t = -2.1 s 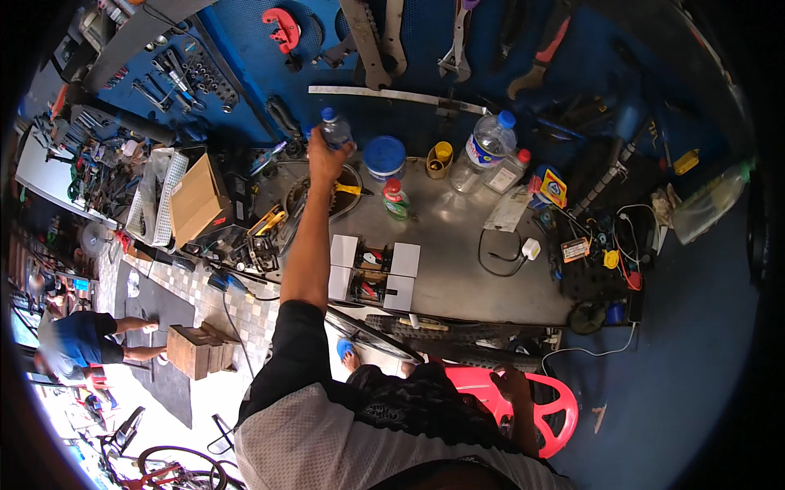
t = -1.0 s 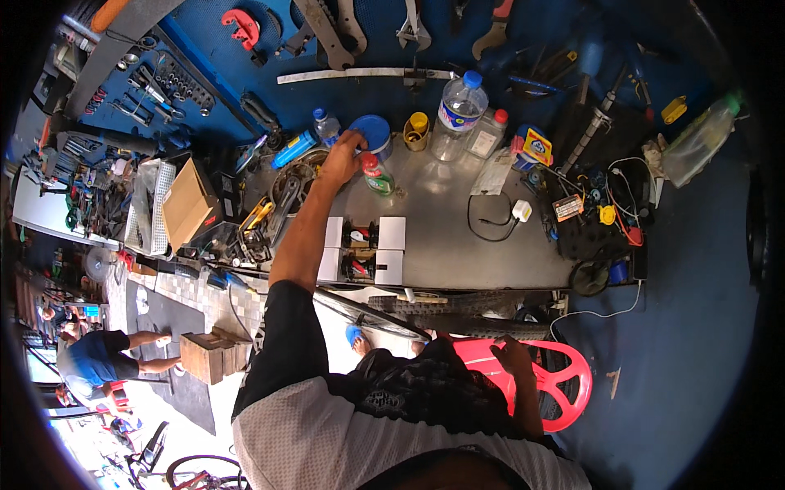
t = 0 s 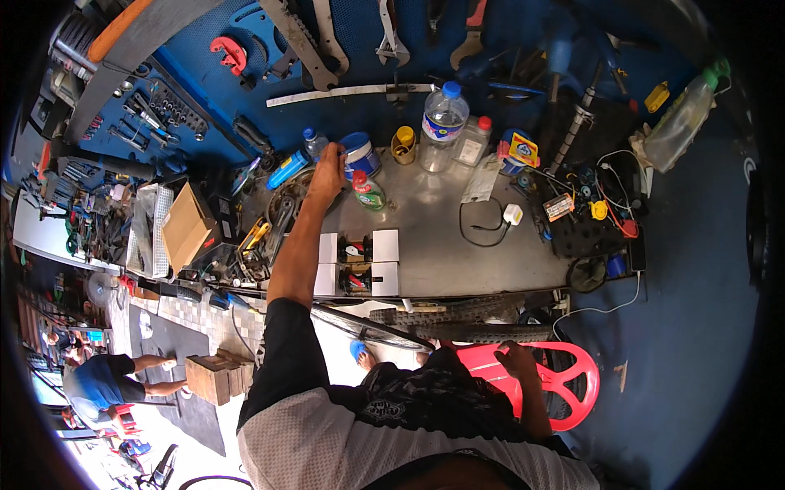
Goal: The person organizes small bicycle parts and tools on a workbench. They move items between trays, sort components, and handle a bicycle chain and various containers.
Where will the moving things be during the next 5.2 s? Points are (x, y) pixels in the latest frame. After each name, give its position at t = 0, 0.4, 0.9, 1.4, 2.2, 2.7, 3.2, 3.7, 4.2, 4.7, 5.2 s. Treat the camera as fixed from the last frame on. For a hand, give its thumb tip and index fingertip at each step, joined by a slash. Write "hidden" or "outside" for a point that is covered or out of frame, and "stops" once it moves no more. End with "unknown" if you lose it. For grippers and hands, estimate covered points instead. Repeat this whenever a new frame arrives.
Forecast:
tub with blue lid: (358, 154) (344, 133) (441, 191) (460, 226) (455, 258) (459, 239) (413, 184) (410, 177) stops
T-handled metal bearing press: (575, 122) (575, 122) (575, 122) (575, 122) (575, 122) (575, 122) (575, 122) (575, 122) (589, 95) (595, 94) (627, 161)
left hand: (343, 154)/(341, 148) (318, 138)/(317, 131) (403, 193)/(408, 182) (461, 238)/(452, 225) (463, 285)/(455, 251) (462, 264)/(462, 214) (417, 203)/(408, 169) (455, 204)/(447, 173) (496, 259)/(495, 243) (415, 292)/(414, 288) (427, 290)/(429, 286)
right hand: (493, 355)/(501, 349) (500, 338)/(505, 334) (434, 244)/(471, 179) (447, 265)/(487, 207) (443, 288)/(481, 236) (443, 270)/(480, 229) (494, 284)/(519, 257) (567, 282)/(575, 278) (565, 148)/(577, 144) (569, 129)/(573, 140) (597, 182)/(599, 192)

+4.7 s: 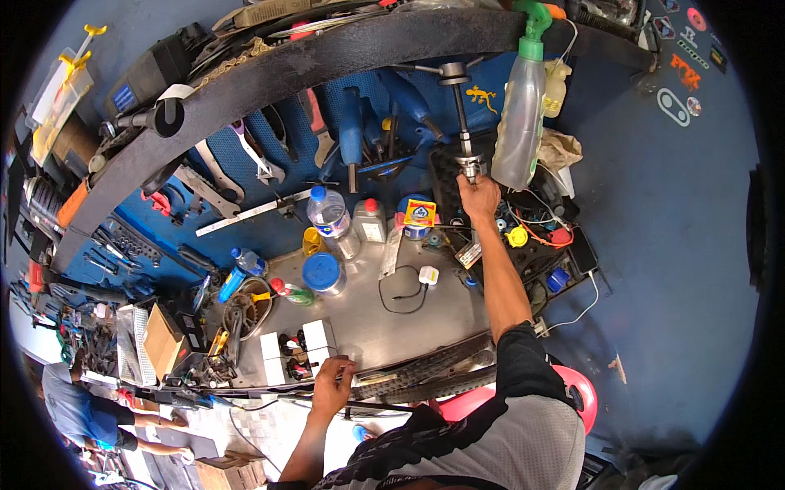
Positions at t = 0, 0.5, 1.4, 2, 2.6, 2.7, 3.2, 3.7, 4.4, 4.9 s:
T-handled metal bearing press: (464, 132) (508, 182) (418, 327) (414, 318) (440, 318) (435, 318) (395, 319) (390, 325) stops
white charger with black cable: (418, 281) (418, 281) (418, 281) (418, 281) (364, 341) (346, 347) (412, 297) (527, 214) (543, 229) hidden
black plastic tool case: (486, 218) (486, 218) (486, 218) (486, 218) (486, 218) (486, 218) (486, 218) (486, 218) (489, 216) (506, 229)
left hand: (352, 368)/(352, 364) (357, 364)/(359, 360) (387, 386)/(390, 380) (414, 320)/(405, 298) (355, 336)/(350, 331) (331, 345)/(329, 341) (384, 297)/(385, 298) (524, 231)/(520, 226) (454, 174)/(422, 158) (488, 266)/(487, 232)
right hand: (459, 174)/(470, 182) (498, 213)/(507, 220) (437, 372)/(448, 371) (431, 367)/(443, 368) (454, 363)/(468, 361) (449, 365)/(464, 363) (401, 350)/(417, 351) (484, 337)/(488, 337) (532, 276)/(540, 278) (538, 265)/(535, 276)

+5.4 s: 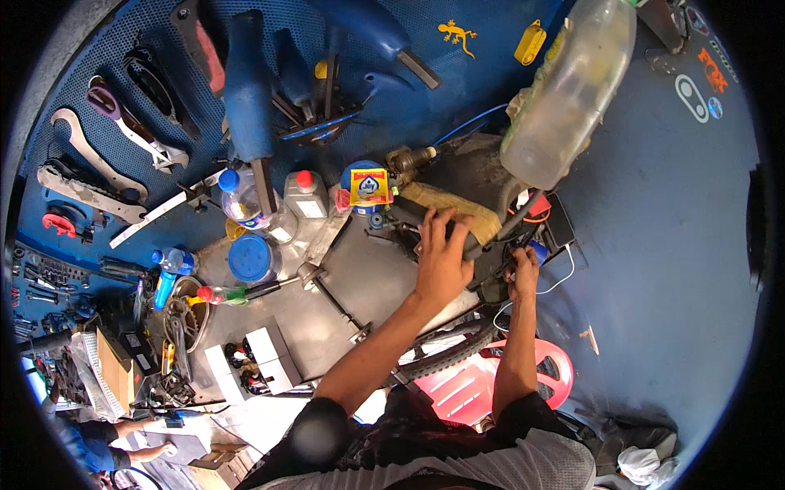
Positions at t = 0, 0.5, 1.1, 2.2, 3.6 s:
black plastic tool case: (469, 208) (471, 217) (477, 240) (478, 249) (472, 239)
small grimy bottle with white cap: (411, 159) (411, 159) (411, 159) (411, 159) (376, 133)
left hand: (466, 259)/(470, 218) (462, 302)/(475, 267) (462, 325)/(478, 298) (466, 327)/(471, 289) (390, 149)/(379, 130)
right hand: (514, 248)/(520, 252) (515, 262)/(512, 254) (515, 289)/(516, 280) (514, 288)/(516, 277) (505, 278)/(509, 281)

